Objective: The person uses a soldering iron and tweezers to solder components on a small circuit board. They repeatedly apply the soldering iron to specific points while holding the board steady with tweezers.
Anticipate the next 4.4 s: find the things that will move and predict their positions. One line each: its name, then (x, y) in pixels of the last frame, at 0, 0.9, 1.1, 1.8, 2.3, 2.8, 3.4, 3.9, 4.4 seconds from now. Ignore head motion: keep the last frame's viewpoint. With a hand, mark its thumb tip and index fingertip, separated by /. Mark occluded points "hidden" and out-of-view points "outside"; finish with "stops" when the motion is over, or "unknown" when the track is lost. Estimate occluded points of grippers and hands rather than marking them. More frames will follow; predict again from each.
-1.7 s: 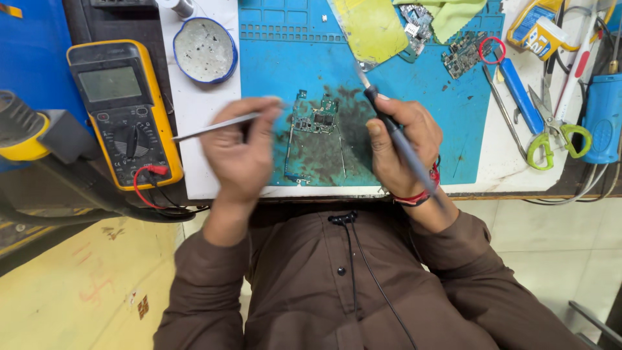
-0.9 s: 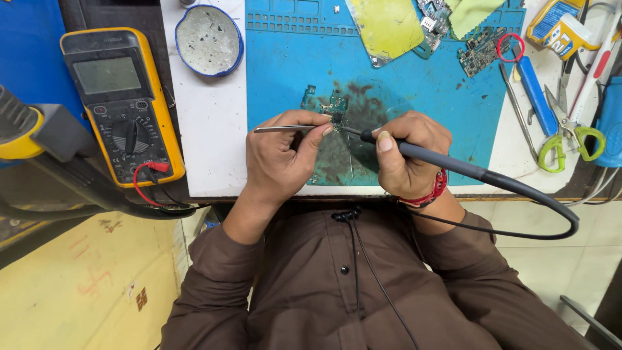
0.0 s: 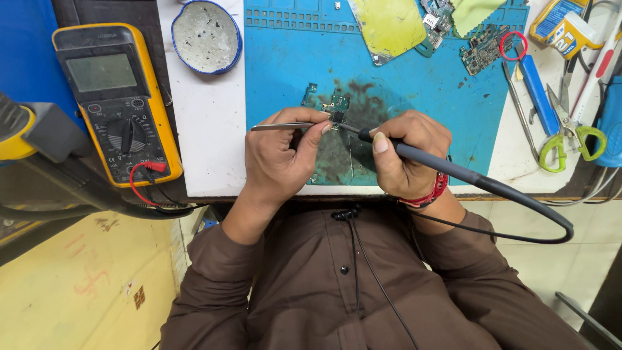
grey soldering iron: (418, 156) (419, 156) (423, 153) (409, 168) stops
right hand: (377, 133)/(384, 136) (382, 132)/(388, 135) (389, 133)/(396, 126) (377, 141)/(385, 143) stops

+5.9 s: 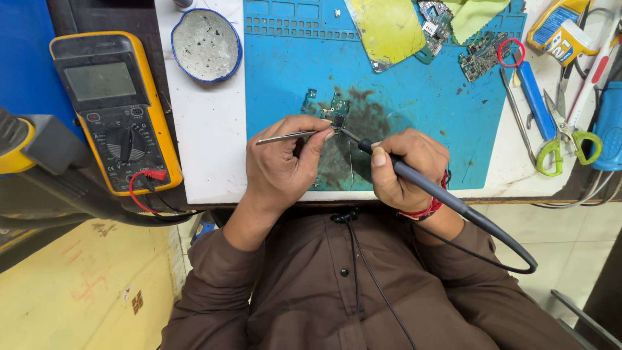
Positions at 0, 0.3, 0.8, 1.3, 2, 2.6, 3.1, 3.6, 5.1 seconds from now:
grey soldering iron: (407, 172) (407, 172) (387, 156) (361, 134) (410, 189) (403, 190) stops
metal tweezers: (294, 135) (295, 135) (259, 130) (246, 132) (303, 178) (303, 174) (302, 174) (302, 172) (299, 168)
left hand: (330, 130)/(323, 123) (329, 129)/(322, 123) (304, 122)/(295, 112) (288, 122)/(278, 115) (329, 156)/(325, 148) (330, 155)/(324, 150) (330, 153)/(323, 151) stops
right hand: (377, 145)/(383, 148) (377, 146)/(383, 148) (362, 128)/(366, 111) (335, 132)/(344, 97) (379, 161)/(385, 153) (370, 159)/(378, 158) stops

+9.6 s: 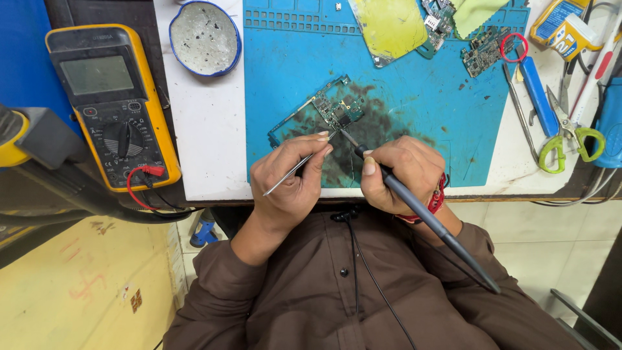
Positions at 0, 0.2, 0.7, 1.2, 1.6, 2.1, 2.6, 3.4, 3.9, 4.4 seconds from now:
grey soldering iron: (398, 188) (398, 187) (396, 188) (396, 188) (398, 188) (374, 165) (417, 153) (419, 164) (412, 170) (409, 172)
metal tweezers: (298, 165) (299, 165) (298, 165) (299, 165) (299, 165) (279, 160) (270, 155) (293, 134) stops
left hand: (326, 148)/(321, 143) (326, 147)/(321, 143) (326, 147)/(320, 142) (326, 147)/(321, 143) (327, 147)/(322, 143) (311, 146)/(301, 141) (306, 140)/(298, 129) (327, 121)/(318, 119) stops
right hand: (370, 153)/(375, 155) (370, 153)/(375, 154) (369, 154)/(374, 153) (368, 154)/(373, 154) (371, 156)/(374, 156) (356, 134)/(356, 117) (387, 131)/(394, 108) (383, 142)/(390, 143) (379, 146)/(387, 146) (376, 147)/(385, 146)

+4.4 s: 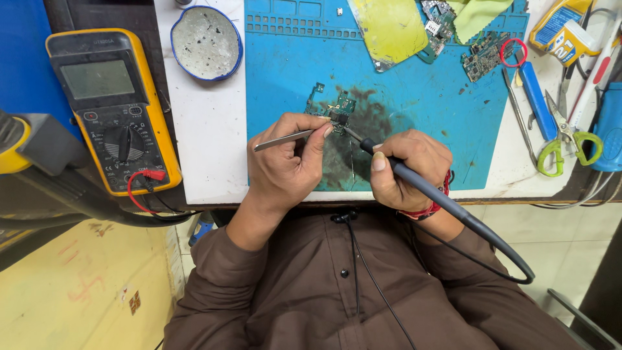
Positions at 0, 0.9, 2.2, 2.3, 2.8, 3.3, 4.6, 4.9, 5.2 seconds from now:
grey soldering iron: (409, 175) (372, 145) (414, 171) (413, 171) (414, 170) (410, 171) (414, 168) stops
metal tweezers: (294, 137) (270, 132) (301, 140) stops
left hand: (328, 124)/(320, 122) (307, 120)/(297, 112) (335, 130)/(327, 124) stops
right hand: (377, 150)/(385, 149) (348, 124)/(351, 101) (382, 144)/(390, 147) (382, 144)/(390, 147) (383, 142)/(390, 146) (382, 139)/(391, 146) (385, 138)/(397, 145) stops

